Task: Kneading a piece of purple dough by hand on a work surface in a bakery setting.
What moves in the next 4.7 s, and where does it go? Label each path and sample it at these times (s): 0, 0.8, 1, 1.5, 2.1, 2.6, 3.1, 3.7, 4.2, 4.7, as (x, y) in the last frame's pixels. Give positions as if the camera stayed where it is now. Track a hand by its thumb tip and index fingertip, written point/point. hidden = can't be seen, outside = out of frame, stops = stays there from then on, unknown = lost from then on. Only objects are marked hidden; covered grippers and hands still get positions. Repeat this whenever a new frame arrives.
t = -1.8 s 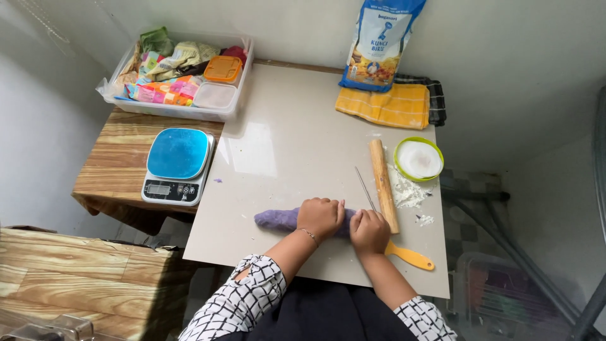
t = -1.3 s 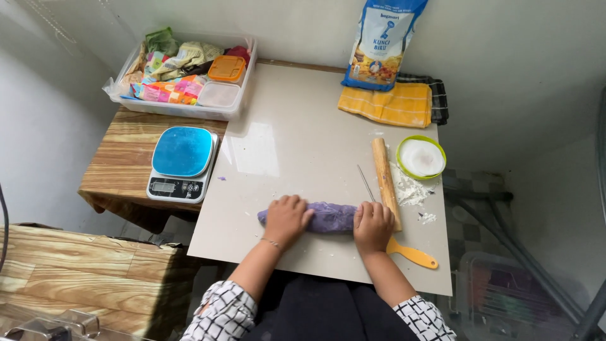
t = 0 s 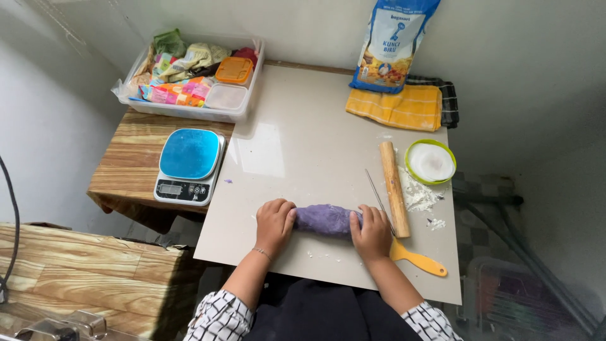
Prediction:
purple dough: (323, 221) (313, 214) stops
left hand: (293, 210)/(293, 210) (270, 198)/(271, 211) (274, 200)/(272, 212) (315, 212)/(311, 198) (314, 195)/(311, 200) (322, 209)/(313, 210) (341, 213)/(332, 212) (340, 208)/(332, 210) (306, 208)/(304, 198) (305, 197)/(300, 204)
right hand: (353, 214)/(359, 210) (355, 213)/(356, 227) (355, 213)/(355, 228) (345, 214)/(349, 203) (347, 208)/(351, 217) (347, 212)/(348, 216) (349, 211)/(350, 217) (351, 209)/(352, 214) (310, 215)/(320, 200) (316, 202)/(322, 207)

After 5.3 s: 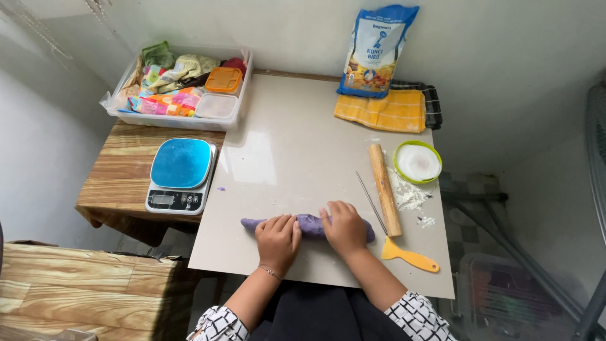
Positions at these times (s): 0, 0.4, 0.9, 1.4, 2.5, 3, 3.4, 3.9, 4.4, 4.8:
left hand: (297, 223)/(296, 217) (327, 226)/(321, 217) (320, 217)/(315, 223) (323, 216)/(322, 215) (348, 218)/(340, 220) (309, 217)/(299, 215) (305, 204)/(299, 210) (302, 223)/(299, 224) (274, 206)/(269, 216) (276, 204)/(271, 213)
right hand: (322, 211)/(327, 205) (324, 226)/(324, 226) (329, 214)/(334, 225) (341, 215)/(344, 217) (358, 215)/(359, 228) (365, 218)/(366, 230) (364, 219)/(364, 229) (298, 228)/(306, 213) (294, 224)/(313, 223) (307, 218)/(313, 221)

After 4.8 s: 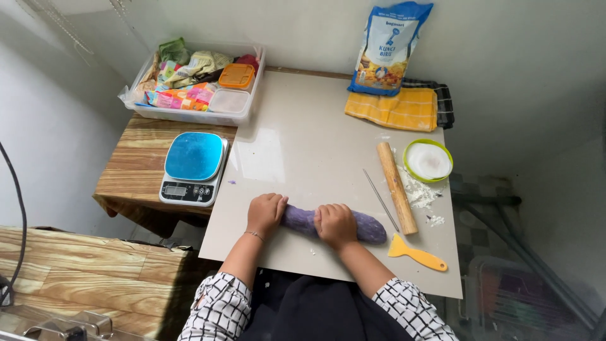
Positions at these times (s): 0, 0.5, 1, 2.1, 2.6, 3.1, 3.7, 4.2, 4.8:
purple dough: (316, 222) (319, 224) (325, 214) (327, 211) (327, 209) (331, 210) (344, 219) (343, 225) (343, 226)
left hand: (286, 198)/(280, 207) (282, 232)/(274, 215) (331, 207)/(321, 207) (329, 214)/(306, 176) (324, 192)/(303, 173) (328, 188)/(303, 170) (358, 251)/(368, 234) (326, 200)/(333, 192) (324, 216)/(328, 211)
right hand: (316, 213)/(322, 216) (346, 243)/(366, 223) (332, 226)/(343, 208) (348, 218)/(348, 216) (347, 221)/(347, 211) (353, 219)/(350, 210) (380, 208)/(372, 192) (364, 216)/(357, 200) (352, 218)/(348, 207)

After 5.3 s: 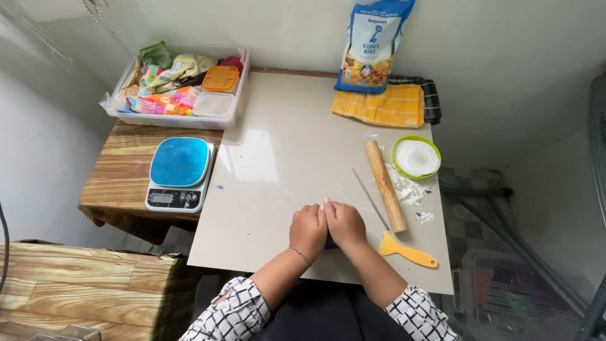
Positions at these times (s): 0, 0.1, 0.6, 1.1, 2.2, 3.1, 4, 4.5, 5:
left hand: (323, 208)/(321, 220) (324, 212)/(323, 225) (315, 213)/(320, 222) (317, 214)/(322, 223) (330, 210)/(319, 221) (331, 212)/(333, 206) (332, 204)/(325, 219) (328, 204)/(332, 209) (328, 215)/(324, 224)
right hand: (325, 201)/(327, 216) (326, 204)/(329, 220) (331, 212)/(337, 222) (337, 209)/(336, 219) (338, 213)/(341, 223) (339, 207)/(335, 199) (335, 208)/(336, 217) (345, 206)/(334, 207) (346, 219)/(352, 226)

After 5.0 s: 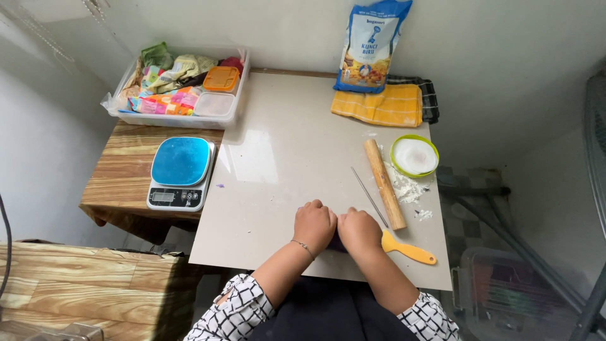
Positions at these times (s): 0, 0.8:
left hand: (329, 212)/(325, 221) (327, 270)/(315, 223)
right hand: (347, 216)/(353, 223) (340, 270)/(335, 219)

